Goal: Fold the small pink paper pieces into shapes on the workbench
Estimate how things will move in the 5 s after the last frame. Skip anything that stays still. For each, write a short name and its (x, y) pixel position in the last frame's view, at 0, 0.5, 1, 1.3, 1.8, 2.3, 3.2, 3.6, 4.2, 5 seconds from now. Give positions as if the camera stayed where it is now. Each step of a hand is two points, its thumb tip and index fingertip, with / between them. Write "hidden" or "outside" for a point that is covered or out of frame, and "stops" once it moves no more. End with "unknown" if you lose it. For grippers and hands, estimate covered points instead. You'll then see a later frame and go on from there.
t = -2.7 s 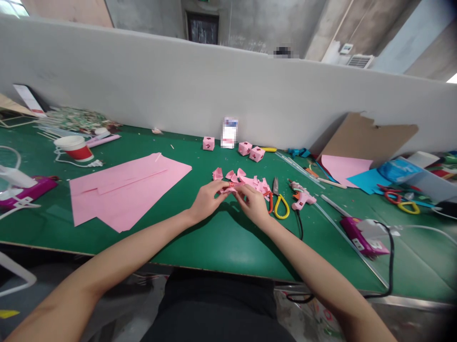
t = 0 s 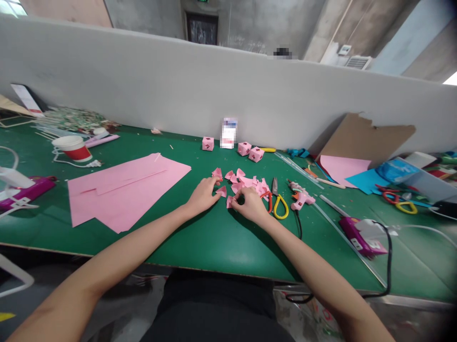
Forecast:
folded pink paper piece: (222, 191) (222, 191) (224, 187) (227, 187) (227, 187) (227, 188) (224, 187) hidden hidden (218, 181)
left hand: (220, 193)/(222, 182) (220, 188)/(222, 184) (221, 186)/(220, 174) (227, 187)/(225, 177) (225, 189)/(228, 183) (225, 190)/(228, 183) (230, 192)/(229, 182) (231, 193)/(229, 184) (212, 180)/(212, 170) (216, 181)/(216, 173)

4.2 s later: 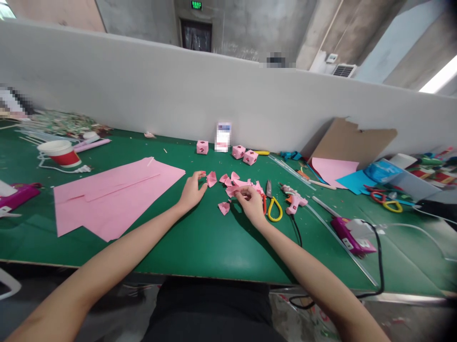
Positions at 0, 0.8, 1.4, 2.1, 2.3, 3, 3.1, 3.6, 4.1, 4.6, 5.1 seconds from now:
folded pink paper piece: (225, 180) (225, 180) (225, 180) (225, 180) (225, 180) (222, 168) (221, 172) (226, 171) (221, 174) stops
left hand: (207, 183)/(206, 173) (210, 184)/(210, 176) (215, 186)/(219, 180) (212, 182)/(215, 174) (220, 178)/(225, 166) (218, 166)/(218, 156) (218, 169)/(217, 160) (223, 167)/(227, 159) (213, 170)/(212, 163) (212, 173)/(217, 166) (229, 204)/(232, 195)
right hand: (237, 191)/(236, 192) (238, 190)/(238, 191) (238, 191)/(233, 191) (239, 193)/(237, 195) (240, 192)/(237, 194) (239, 192)/(237, 194) (239, 192)/(237, 194) (241, 191)/(239, 192) (243, 191)/(240, 190) (243, 189)/(243, 190) (254, 184)/(252, 186)

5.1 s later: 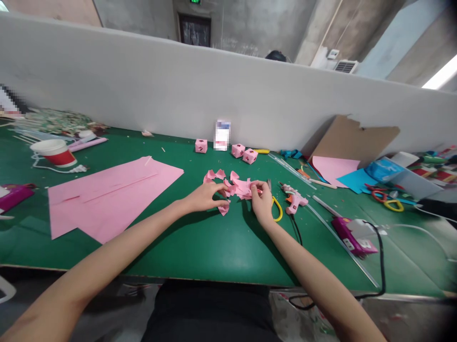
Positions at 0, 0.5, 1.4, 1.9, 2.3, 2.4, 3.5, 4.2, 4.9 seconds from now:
folded pink paper piece: (224, 208) (216, 203) hidden hidden (214, 210) stops
small pink paper piece: hidden (228, 204) (229, 206) (229, 206) (228, 191) (229, 192) (229, 191) (228, 192) (224, 193)
left hand: (228, 204)/(232, 195) (219, 202)/(224, 194) (228, 201)/(233, 191) (229, 199)/(233, 189) (225, 189)/(220, 177) (226, 190)/(220, 178) (226, 192)/(222, 184) stops
right hand: (253, 184)/(251, 185) (232, 202)/(229, 203) (243, 183)/(242, 184) (240, 194)/(239, 195) (235, 199)/(232, 197) (235, 199)/(232, 196) (235, 199)/(227, 195) (232, 201)/(225, 196) (230, 200)/(228, 189)

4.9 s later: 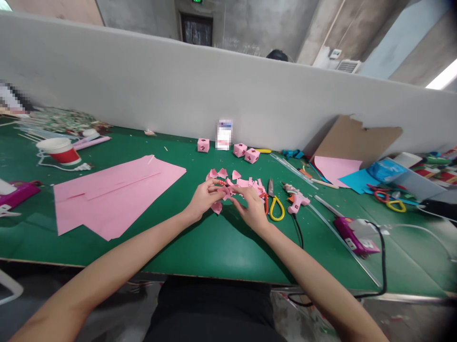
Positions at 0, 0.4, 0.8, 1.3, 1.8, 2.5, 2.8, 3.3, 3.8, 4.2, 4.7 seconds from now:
right hand: (232, 199)/(231, 188) (234, 198)/(228, 190) (232, 202)/(230, 190) (233, 202)/(231, 197) (233, 203)/(230, 202) (232, 203)/(229, 201) (230, 204)/(229, 194) (231, 198)/(228, 197) (232, 199)/(229, 198) stops

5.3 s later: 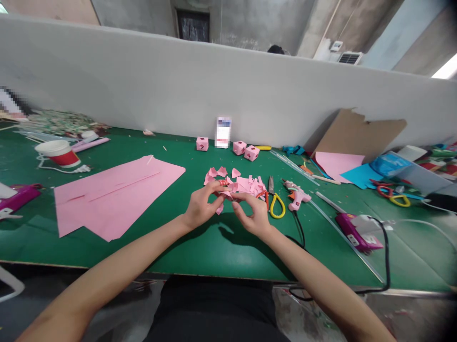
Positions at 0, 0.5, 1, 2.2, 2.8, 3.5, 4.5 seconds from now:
left hand: (225, 194)/(224, 185) (226, 195)/(226, 183) (226, 200)/(231, 189) (228, 194)/(228, 184) (228, 193)/(224, 179) (231, 201)/(230, 185) (228, 200)/(229, 184)
right hand: (232, 204)/(228, 196) (229, 200)/(228, 197) (231, 201)/(231, 206) (231, 198)/(231, 204) (230, 196)/(229, 196) stops

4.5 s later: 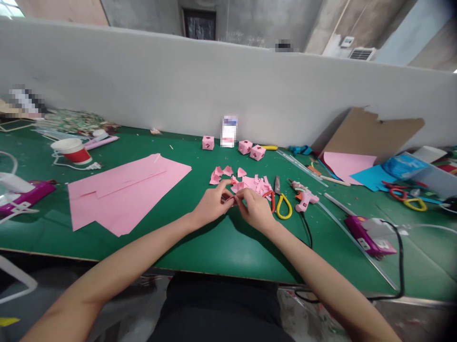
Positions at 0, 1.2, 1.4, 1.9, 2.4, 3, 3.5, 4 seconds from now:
left hand: (236, 200)/(237, 184) (238, 200)/(228, 210) (237, 201)/(227, 210) (236, 194)/(235, 187) (236, 195)/(237, 194) stops
right hand: (239, 198)/(238, 200) (240, 201)/(246, 210) (240, 203)/(247, 212) (236, 198)/(236, 207) (242, 192)/(240, 197) (240, 196)/(239, 199) stops

